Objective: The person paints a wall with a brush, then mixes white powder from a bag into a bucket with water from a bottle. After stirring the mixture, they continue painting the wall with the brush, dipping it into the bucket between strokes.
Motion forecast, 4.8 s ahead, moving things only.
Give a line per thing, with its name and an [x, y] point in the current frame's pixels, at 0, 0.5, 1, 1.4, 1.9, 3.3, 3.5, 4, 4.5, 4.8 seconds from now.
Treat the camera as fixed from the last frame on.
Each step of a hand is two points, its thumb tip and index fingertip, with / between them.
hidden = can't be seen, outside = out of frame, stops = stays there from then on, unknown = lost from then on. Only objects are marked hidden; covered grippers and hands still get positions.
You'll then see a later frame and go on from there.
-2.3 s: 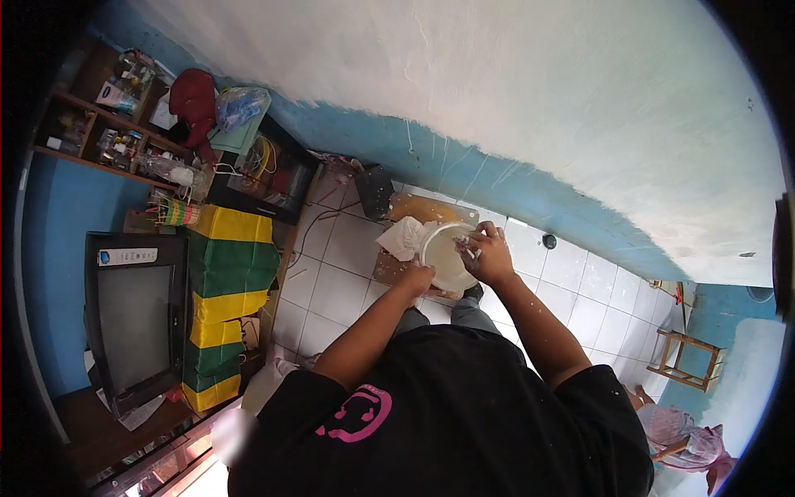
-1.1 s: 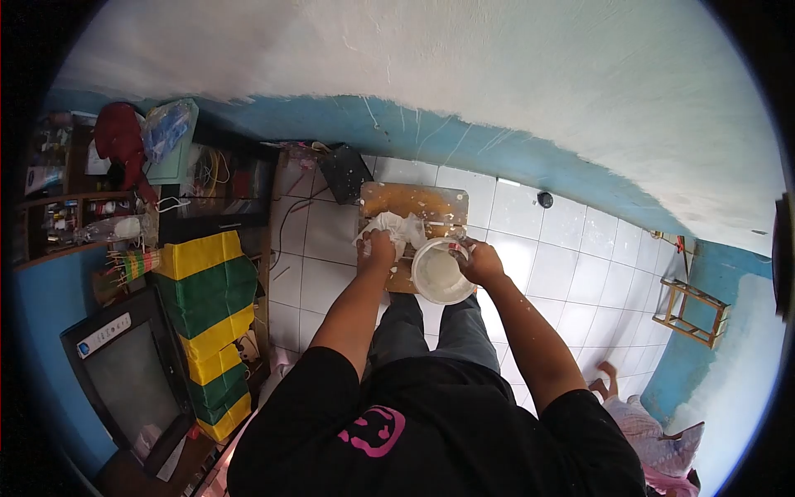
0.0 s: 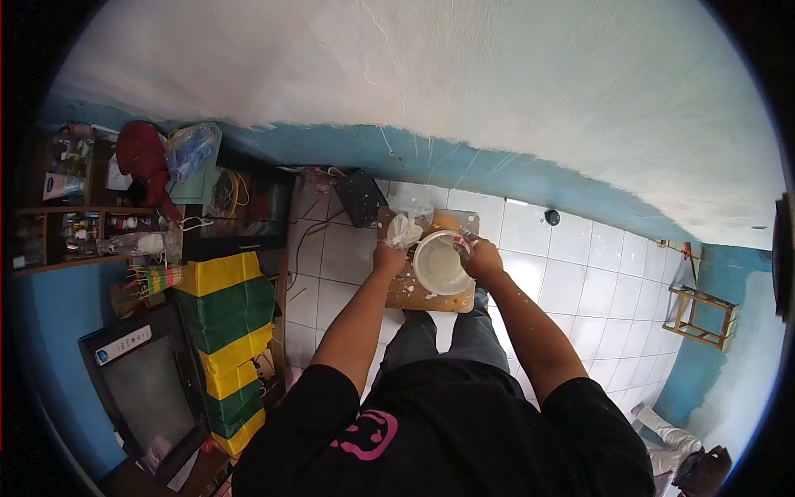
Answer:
left hand: [401, 250]/[396, 243] [395, 255]/[388, 247] [382, 244]/[378, 243] [391, 252]/[379, 249] [387, 251]/[382, 254] [393, 238]/[390, 240] [393, 240]/[386, 242] [391, 242]/[386, 240] [375, 246]/[379, 250] [379, 244]/[380, 248]
right hand: [458, 247]/[464, 238] [464, 248]/[465, 237] [469, 254]/[471, 242] [463, 260]/[467, 246] [463, 266]/[463, 253] [469, 268]/[472, 250] [470, 270]/[472, 250] [471, 264]/[473, 252] [467, 258]/[471, 244] [459, 266]/[463, 244]

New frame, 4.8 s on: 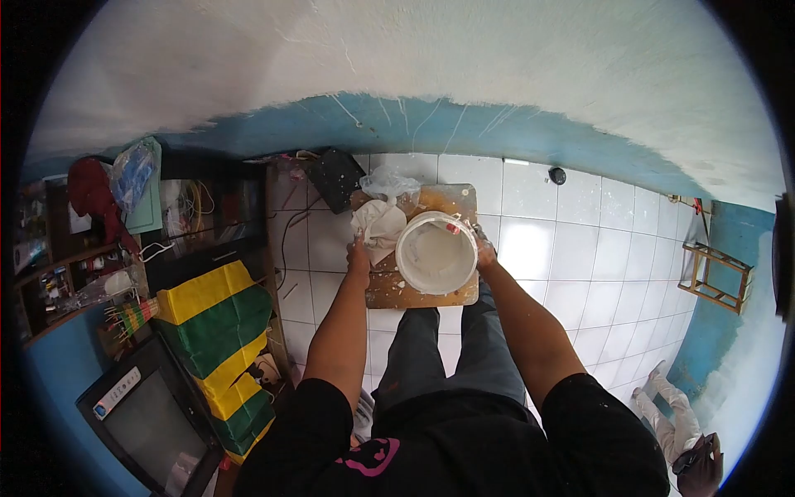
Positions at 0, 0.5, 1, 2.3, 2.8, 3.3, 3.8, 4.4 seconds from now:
paint-spattered wooden stool with wide seat: [419, 247] [432, 253] [486, 272] [659, 298] [686, 285] [693, 270] [694, 259] [696, 264]
left hand: [358, 235]/[362, 237] [376, 234]/[370, 241] [429, 244]/[409, 244] [641, 278]/[615, 276] [671, 266]/[649, 266] [682, 257]/[663, 256] [686, 248]/[670, 247] [691, 253]/[678, 252]
right hand: [457, 251]/[458, 224] [477, 244]/[483, 233] [550, 264]/[541, 251] [689, 284]/[675, 278] [712, 270]/[701, 266] [712, 254]/[702, 253] stops

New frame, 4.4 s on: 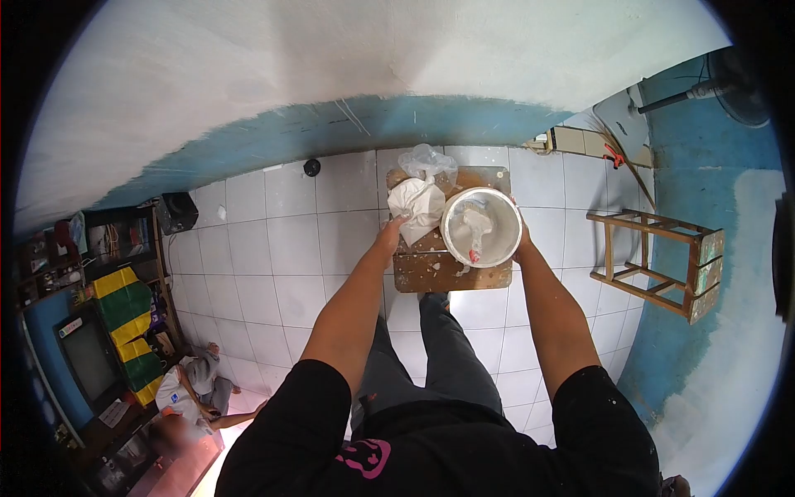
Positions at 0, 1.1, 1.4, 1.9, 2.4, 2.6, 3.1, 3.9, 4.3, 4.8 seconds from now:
white plastic paint bucket: [481, 227] [416, 301] [419, 271] [460, 138] hidden hidden hidden hidden hidden hidden
paintbrush with red-tipped handle: [477, 231] [477, 231] [477, 231] [454, 162] hidden hidden hidden hidden hidden hidden
paint-spattered wooden stool with wide seat: [451, 232] [440, 259] [440, 259] [440, 259] [440, 259] hidden hidden hidden hidden hidden
left hand: [407, 215]/[408, 220] [334, 302]/[387, 264] [325, 300]/[354, 225] [374, 137]/[381, 110] unknown
right hand: [514, 200]/[493, 205] [481, 340]/[499, 276] [532, 443]/[505, 437] [504, 192]/[476, 156] unknown

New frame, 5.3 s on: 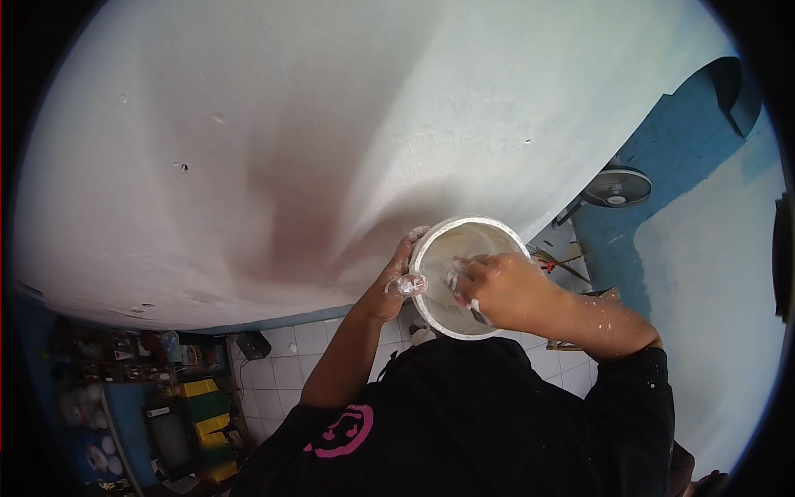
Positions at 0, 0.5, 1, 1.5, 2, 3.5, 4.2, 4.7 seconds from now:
white plastic paint bucket: [468, 278] [471, 286] [467, 284] [461, 279] [452, 283] [447, 263] [457, 258] [457, 257]
paintbrush with red-tipped handle: [455, 281] [479, 278] [459, 299] [444, 292] [462, 268] [440, 270] [438, 272] [452, 255]
left hand: [420, 283]/[423, 232] [429, 291]/[424, 237] [424, 291]/[413, 240] [415, 286]/[407, 234] [409, 291]/[403, 231] [394, 263]/[388, 217] [408, 252]/[400, 208] [410, 257]/[402, 210]
right hand: [478, 302]/[470, 286] [495, 298]/[493, 284] [489, 313]/[480, 301] [469, 301]/[459, 289] [476, 288]/[477, 275] [475, 293]/[460, 281] [471, 289]/[455, 275] [482, 275]/[470, 260]

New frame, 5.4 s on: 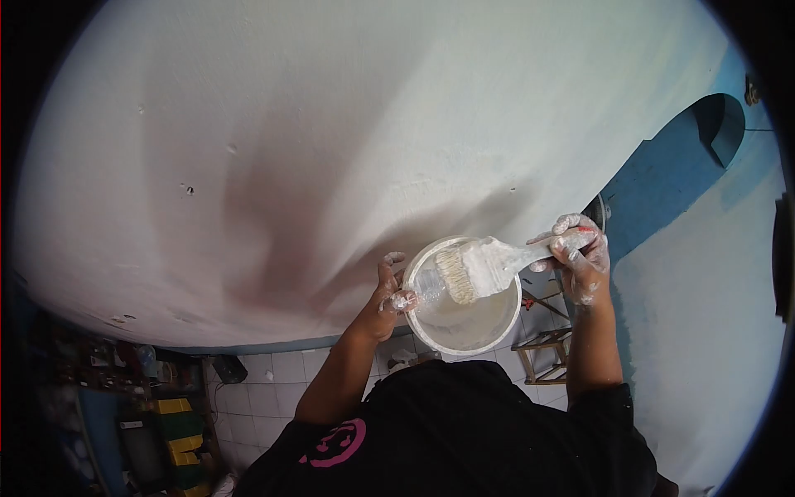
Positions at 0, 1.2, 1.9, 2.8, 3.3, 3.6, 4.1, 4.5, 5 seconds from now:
white plastic paint bucket: [461, 297] [473, 291] [474, 302] [468, 295] [583, 259] [614, 232] [633, 212] [552, 284] [504, 298]
paintbrush with red-tipped handle: [499, 262] [519, 267] [528, 281] [538, 287] [725, 298] [770, 234] hidden [713, 128] [710, 50]
left hand: [409, 291]/[400, 255] [439, 296]/[415, 255] [436, 298]/[410, 261] [424, 285]/[415, 262] [534, 221]/[537, 210] [576, 165]/[575, 176] [600, 133]/[590, 162] [516, 251]/[522, 242] [464, 272]/[470, 264]
right hand: [554, 246]/[555, 229] [527, 287]/[522, 270] [560, 271]/[572, 259] [575, 291]/[570, 288] [752, 381]/[748, 317] unknown

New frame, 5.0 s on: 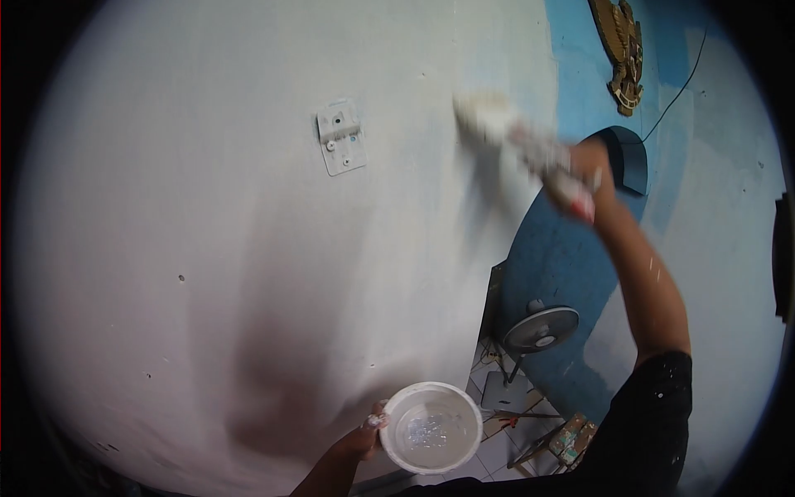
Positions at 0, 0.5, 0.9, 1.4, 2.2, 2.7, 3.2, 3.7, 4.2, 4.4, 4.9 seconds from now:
white plastic paint bucket: [430, 427] [421, 430] [417, 432] [410, 436] hidden hidden [430, 441] [429, 437] [432, 442] [432, 441] [425, 443]
paintbrush with red-tipped handle: [515, 139] outside [530, 198] [520, 256] [553, 212] [555, 200] [561, 138] [573, 68] [538, 224] [558, 157] [561, 186]
left hand: [385, 415]/[396, 408] [377, 424]/[390, 417] [373, 429]/[385, 418] [368, 431]/[382, 422] unknown
right hand: [535, 169]/[521, 156] [561, 22]/[555, 13] [567, 206]/[540, 190] [548, 266]/[536, 256] [580, 219]/[570, 215] [573, 212]/[566, 209] [580, 167]/[576, 163] [592, 101]/[585, 96] [561, 243]/[544, 224] [561, 201]/[556, 190] [577, 206]/[572, 211]

